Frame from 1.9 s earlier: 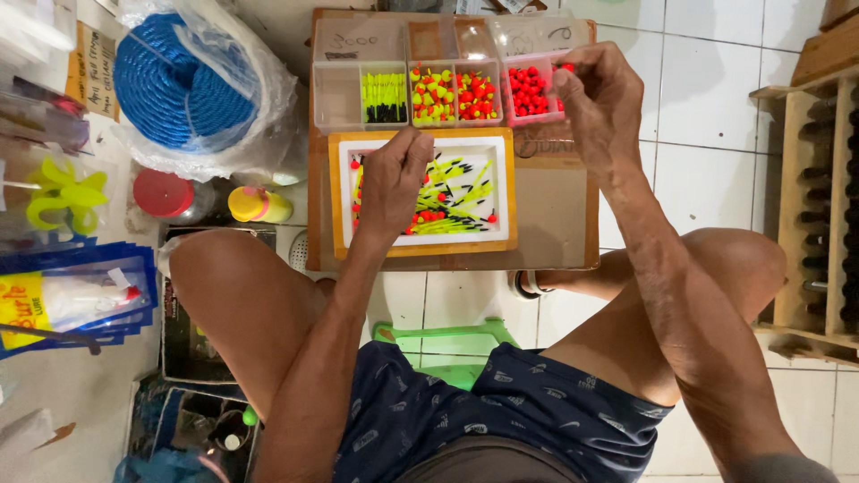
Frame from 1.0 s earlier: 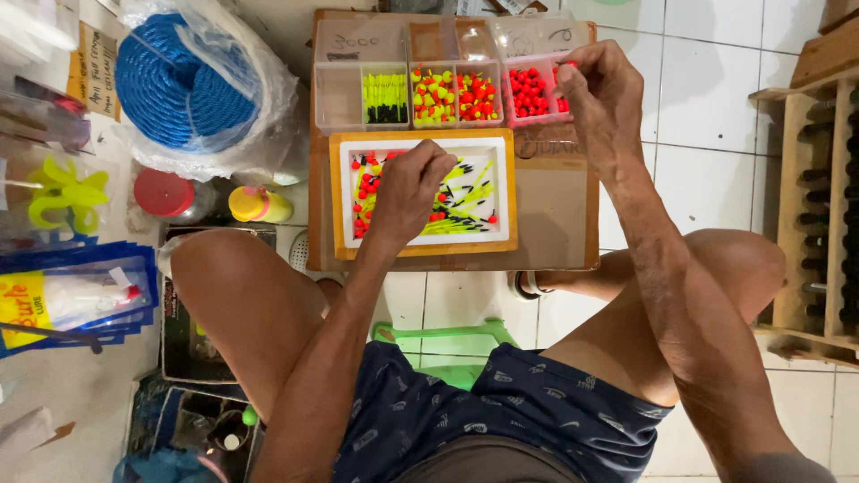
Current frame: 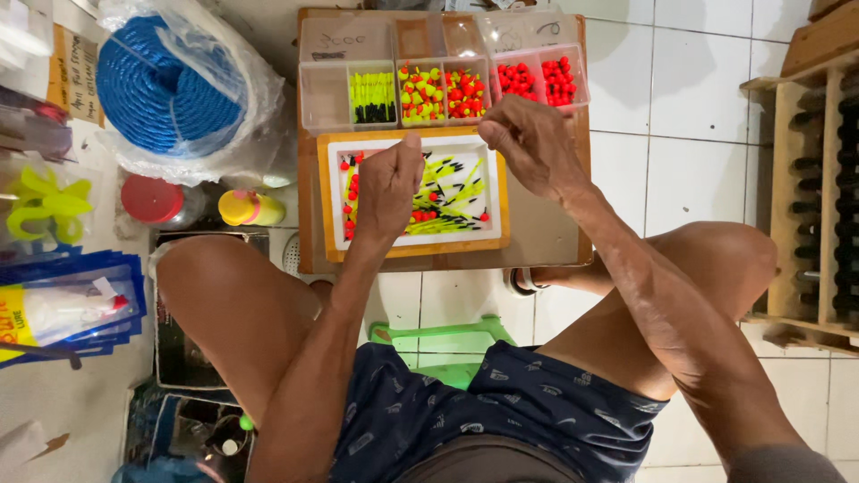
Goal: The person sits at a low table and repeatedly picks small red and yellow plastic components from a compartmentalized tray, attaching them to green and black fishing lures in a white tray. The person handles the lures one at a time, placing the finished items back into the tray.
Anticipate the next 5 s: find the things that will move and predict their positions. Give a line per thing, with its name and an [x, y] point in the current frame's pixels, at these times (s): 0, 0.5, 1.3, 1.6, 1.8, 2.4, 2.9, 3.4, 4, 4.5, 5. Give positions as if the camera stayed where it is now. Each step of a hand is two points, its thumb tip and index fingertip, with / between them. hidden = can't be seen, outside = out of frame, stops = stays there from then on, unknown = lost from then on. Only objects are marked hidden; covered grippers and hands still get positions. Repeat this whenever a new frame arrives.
left hand: [412, 136]/[422, 184] [423, 141]/[428, 174] [439, 149]/[437, 159] [427, 143]/[436, 176] [433, 151]/[444, 166] [424, 146]/[441, 169] [441, 160]/[445, 167] [445, 164]/[440, 166] [457, 166]/[449, 167] [447, 155]/[447, 172] [436, 148]/[441, 183]
right hand: [483, 123]/[488, 138] [495, 109]/[500, 147] [479, 125]/[485, 130] [487, 118]/[497, 144] [485, 120]/[500, 127] [494, 105]/[514, 149] [500, 102]/[521, 144] [499, 103]/[514, 148] [483, 118]/[489, 121] [487, 115]/[490, 117] [485, 112]/[492, 129]

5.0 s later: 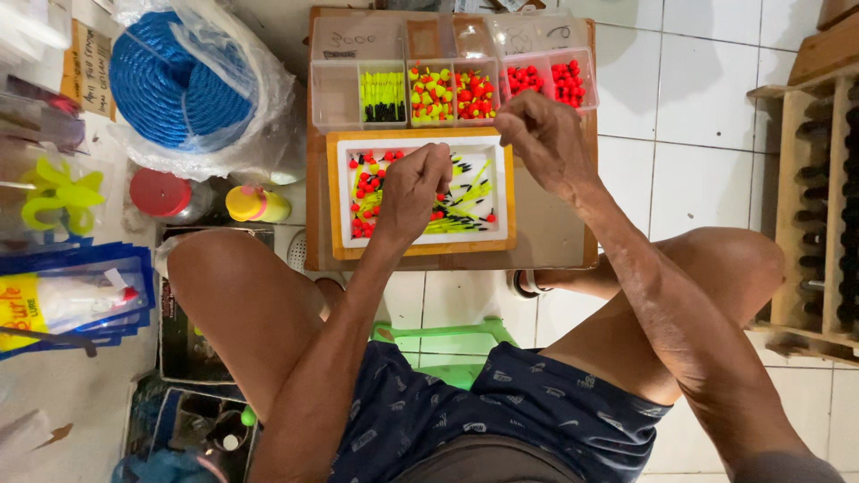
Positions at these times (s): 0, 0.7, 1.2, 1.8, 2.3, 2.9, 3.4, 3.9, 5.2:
small red bead float: hidden [445, 153] [449, 156] [486, 116] [524, 74] hidden hidden hidden hidden
left hand: [446, 148]/[450, 182] [455, 158]/[454, 160] [454, 162]/[458, 153] [453, 159]/[449, 136] [428, 151]/[444, 139] [437, 189]/[475, 163] [468, 199]/[473, 189] [460, 203]/[475, 198] [468, 174]/[459, 157]
right hand: [496, 113]/[502, 130] [493, 125]/[506, 147] [591, 79]/[584, 68] [455, 176]/[450, 157] [532, 88]/[526, 79] [529, 93]/[530, 85] [509, 108]/[520, 97] [513, 105]/[515, 108] [578, 52]/[575, 95]

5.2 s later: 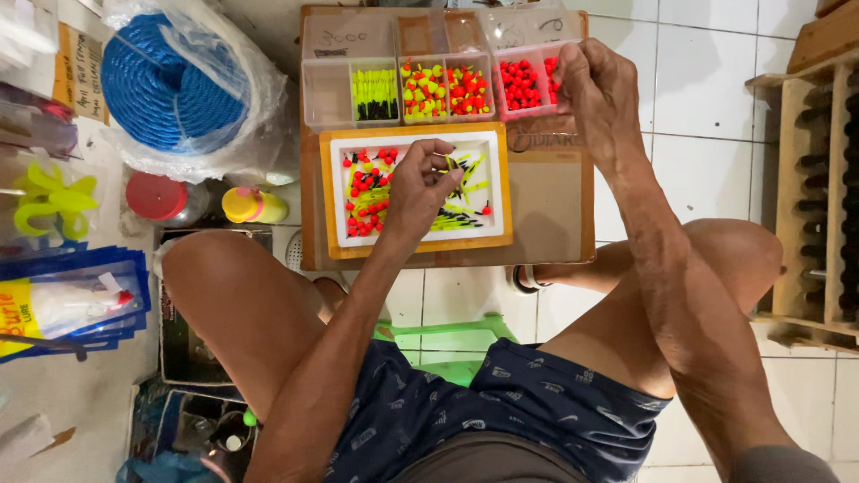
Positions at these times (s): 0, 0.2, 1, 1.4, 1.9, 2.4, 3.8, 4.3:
yellow-green stick lure with black tip: [452, 166] [450, 163] [410, 142] [401, 142] [406, 145] [404, 144] [408, 140] hidden
left hand: [461, 171]/[452, 153] [459, 170]/[457, 154] [409, 137]/[415, 128] [397, 128]/[403, 120] [401, 133]/[407, 126] [403, 137]/[408, 120] [415, 144]/[415, 118] [429, 156]/[432, 140]
right hand: [567, 44]/[566, 88] [567, 44]/[566, 86] [602, 22]/[595, 84] [594, 31]/[590, 88] [576, 44]/[612, 89] [578, 76]/[570, 71] [475, 120]/[481, 137] [534, 75]/[553, 126]

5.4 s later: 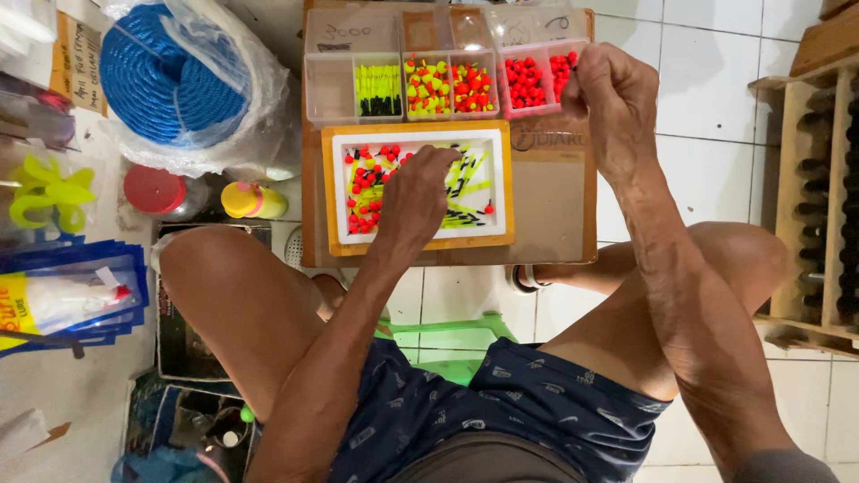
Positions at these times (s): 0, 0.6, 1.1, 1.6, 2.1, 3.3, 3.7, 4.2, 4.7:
yellow-green stick lure with black tip: hidden hidden hidden [441, 130] [421, 129] [387, 78] hidden hidden hidden
left hand: [429, 175]/[456, 154] [432, 186]/[450, 166] [431, 175]/[443, 172] [434, 147]/[443, 131] [417, 134]/[423, 134] [391, 84]/[384, 79] [380, 79]/[393, 86] [391, 55]/[388, 66] [394, 68]/[396, 73]
right hand: [587, 51]/[579, 104] [558, 77]/[549, 92] [577, 53]/[562, 94] [599, 35]/[593, 95] [618, 32]/[613, 79] [587, 34]/[604, 69] [579, 36]/[593, 69] [588, 61]/[590, 72] [472, 150]/[471, 142]

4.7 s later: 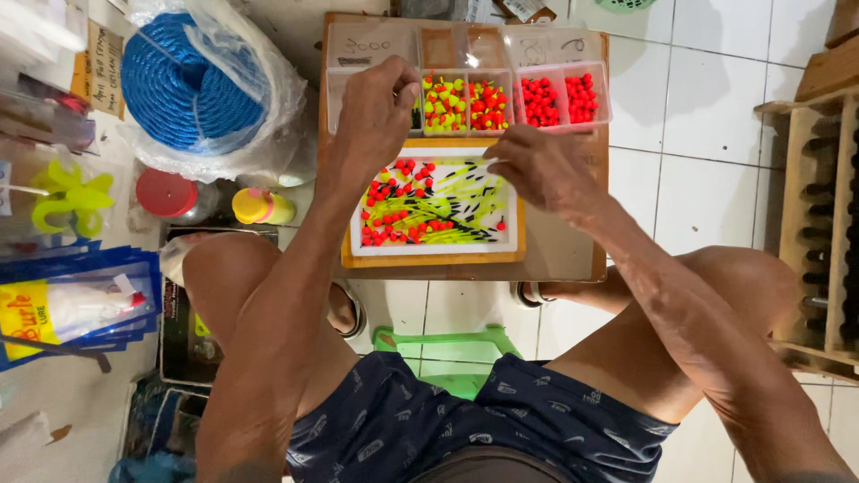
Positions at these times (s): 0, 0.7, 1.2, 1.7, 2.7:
yellow-green stick lure with black tip: hidden hidden [483, 154] [490, 147] [480, 126]
left hand: [418, 86]/[420, 90] [425, 104]/[422, 112] [479, 153]/[491, 137] [491, 170]/[491, 157] [484, 128]/[492, 124]
right hand: [489, 167]/[488, 159] [468, 182]/[473, 180] [483, 155]/[480, 150] [494, 140]/[492, 133] [490, 139]/[486, 140]

